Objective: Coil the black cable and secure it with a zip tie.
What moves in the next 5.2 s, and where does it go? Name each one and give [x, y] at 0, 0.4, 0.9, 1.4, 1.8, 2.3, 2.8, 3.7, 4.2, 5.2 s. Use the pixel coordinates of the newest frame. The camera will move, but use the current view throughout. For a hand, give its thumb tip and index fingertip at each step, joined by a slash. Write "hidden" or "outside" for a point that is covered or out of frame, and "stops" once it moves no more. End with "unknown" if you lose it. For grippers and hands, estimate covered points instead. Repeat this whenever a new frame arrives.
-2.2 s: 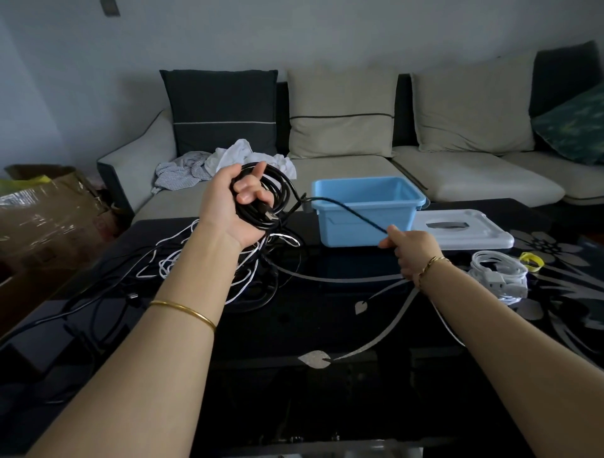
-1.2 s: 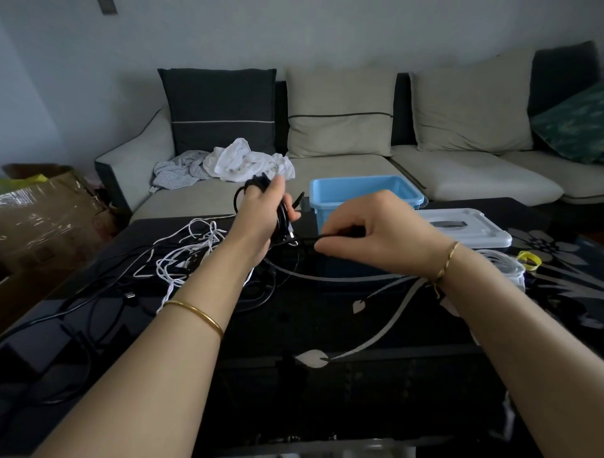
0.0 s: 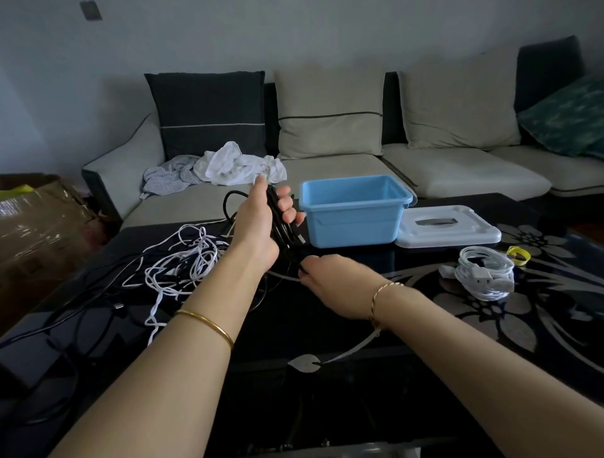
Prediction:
black USB cable: [283, 227] [308, 241] [387, 256] [464, 276] [462, 280] [459, 274] [436, 282] [375, 284] [365, 278] [361, 273]
black strap tie: hidden hidden hidden hidden hidden hidden [465, 229] [385, 236] [395, 221] [368, 242]
left hand: [265, 175]/[294, 189] [329, 209]/[332, 239] [402, 211]/[400, 238] [476, 244]/[468, 256] [459, 240]/[456, 252] [453, 239]/[445, 245] [444, 238]/[427, 252] [381, 245]/[376, 255] [364, 238]/[349, 249] [366, 225]/[355, 244]
right hand: [299, 275]/[306, 275] [328, 228]/[337, 225] [406, 220]/[401, 221] [485, 240]/[487, 249] [486, 243]/[476, 253] [560, 317]/[557, 306] [477, 228]/[471, 225] [406, 232]/[400, 219] [406, 223]/[391, 215] [372, 248]/[373, 235]

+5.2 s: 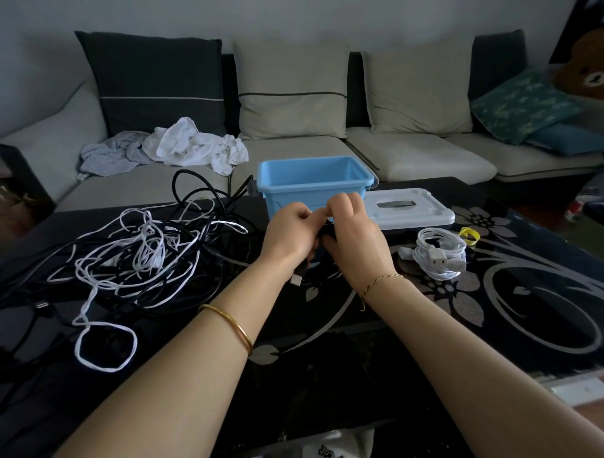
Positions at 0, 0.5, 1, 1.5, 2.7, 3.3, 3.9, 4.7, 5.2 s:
black USB cable: [321, 257] [314, 257] [327, 255] [333, 255] [351, 256] [347, 260] [351, 263] [348, 258] [345, 249]
black strap tie: [327, 225] [328, 225] [326, 219] [328, 227] [349, 225] [347, 229] [351, 227] [345, 224] [336, 222]
left hand: [326, 207]/[314, 226] [326, 210]/[318, 232] [320, 209]/[326, 225] [324, 208]/[325, 226] [341, 223]/[336, 225] [343, 225]/[333, 226] [352, 233]/[340, 227] [344, 223]/[336, 222] [332, 214]/[337, 227]
right hand: [332, 231]/[333, 217] [334, 228]/[337, 211] [339, 227]/[348, 225] [335, 220]/[349, 221] [348, 214]/[348, 216] [342, 214]/[345, 216] [356, 218]/[344, 216] [352, 216]/[335, 212] [339, 222]/[342, 218]

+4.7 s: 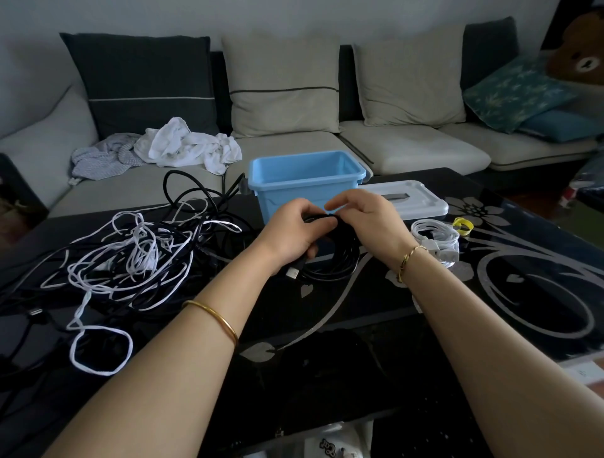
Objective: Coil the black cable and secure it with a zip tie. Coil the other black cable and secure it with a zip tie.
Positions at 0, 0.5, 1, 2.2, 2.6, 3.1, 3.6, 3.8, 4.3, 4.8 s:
black USB cable: [332, 253] [327, 244] [349, 239] [389, 260] [379, 254] [376, 249] [376, 246] [369, 256] stops
black strap tie: [336, 219] [327, 218] [348, 201] [401, 228] hidden hidden hidden hidden hidden hidden
coiled white extension cord: [435, 242] [435, 242] [435, 242] [435, 242] [435, 242] [443, 240] [424, 242] [416, 242] stops
left hand: [335, 217]/[327, 217] [322, 209]/[327, 222] [341, 202]/[337, 207] [393, 233]/[377, 224] [369, 231]/[370, 240] [356, 230]/[358, 239] [356, 232]/[343, 239] [343, 236]/[326, 242] [412, 203]/[413, 200] [379, 208]/[392, 206]
right hand: [343, 210]/[325, 207] [330, 217]/[332, 212] [349, 192]/[347, 192] [422, 208]/[419, 209] [445, 230]/[448, 224] [453, 232]/[450, 231] [446, 234]/[440, 235] [442, 228]/[439, 233] [454, 219]/[437, 206] [417, 203]/[406, 216]

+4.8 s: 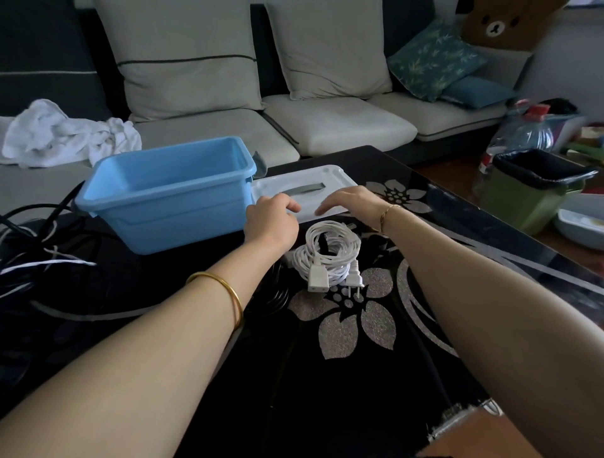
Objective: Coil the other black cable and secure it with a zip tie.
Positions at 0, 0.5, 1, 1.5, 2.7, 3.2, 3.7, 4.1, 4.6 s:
thick black HDMI cable: [28, 269] [28, 269] [28, 269] [28, 269] [28, 269] [28, 269] outside [7, 221] outside
yellow strap tie: [386, 233] [397, 256] [410, 283] [370, 308] stops
left hand: [277, 214]/[295, 207] [281, 217]/[294, 211] [287, 232]/[303, 225] [317, 274]/[329, 273] [30, 324]/[22, 300] outside outside outside outside
right hand: [322, 201]/[313, 218] [355, 193]/[347, 235] [394, 270]/[392, 273] [420, 288]/[402, 292] [130, 286]/[96, 287] [45, 321]/[49, 294] outside outside outside

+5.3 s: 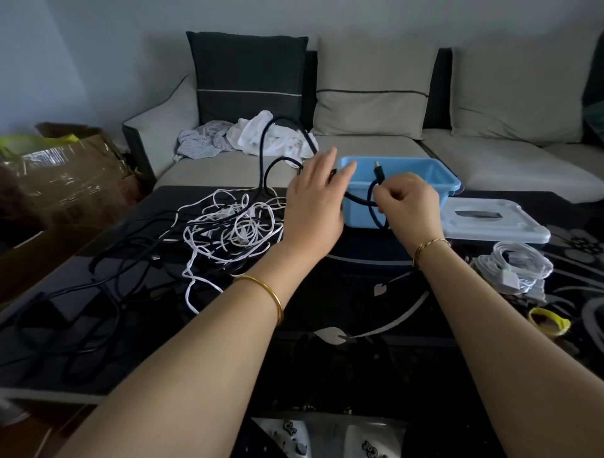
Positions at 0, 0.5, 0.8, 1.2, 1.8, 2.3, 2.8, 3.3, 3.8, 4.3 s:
thick black HDMI cable: [354, 196] [395, 184] [381, 182] [369, 175] [334, 184] [339, 173] [376, 177] [340, 189] [325, 160] [350, 208]
left hand: [326, 204]/[344, 167] [378, 216]/[372, 217] [342, 194]/[319, 174] [340, 169]/[353, 173] [334, 141]/[337, 123] [354, 177]/[358, 153] [377, 131]/[425, 171] [330, 139]/[354, 151] [356, 158]/[346, 168] [356, 193]/[354, 219]
right hand: [382, 189]/[391, 209] [401, 185]/[409, 161] [405, 195]/[404, 162] [398, 195]/[406, 162] [342, 238]/[331, 233] [364, 223]/[349, 222] [399, 154]/[389, 157] [337, 254]/[335, 251] [386, 244]/[377, 246] [413, 174]/[402, 178]

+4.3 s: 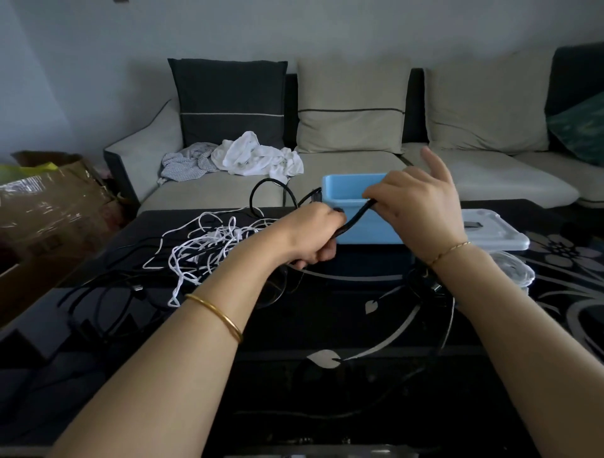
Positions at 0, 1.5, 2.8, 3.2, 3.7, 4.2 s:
thick black HDMI cable: [335, 229] [308, 191] [307, 207] [306, 197] [307, 235] [288, 221]
left hand: [340, 214]/[339, 240] [342, 201]/[323, 198] [300, 165]/[319, 182] [321, 193]/[315, 212] [335, 228]/[329, 257] [268, 164]/[312, 199]
right hand: [394, 193]/[384, 197] [389, 211]/[391, 210] [326, 276]/[323, 281] [346, 241]/[332, 230] [332, 207]/[349, 208] [299, 238]/[296, 241]

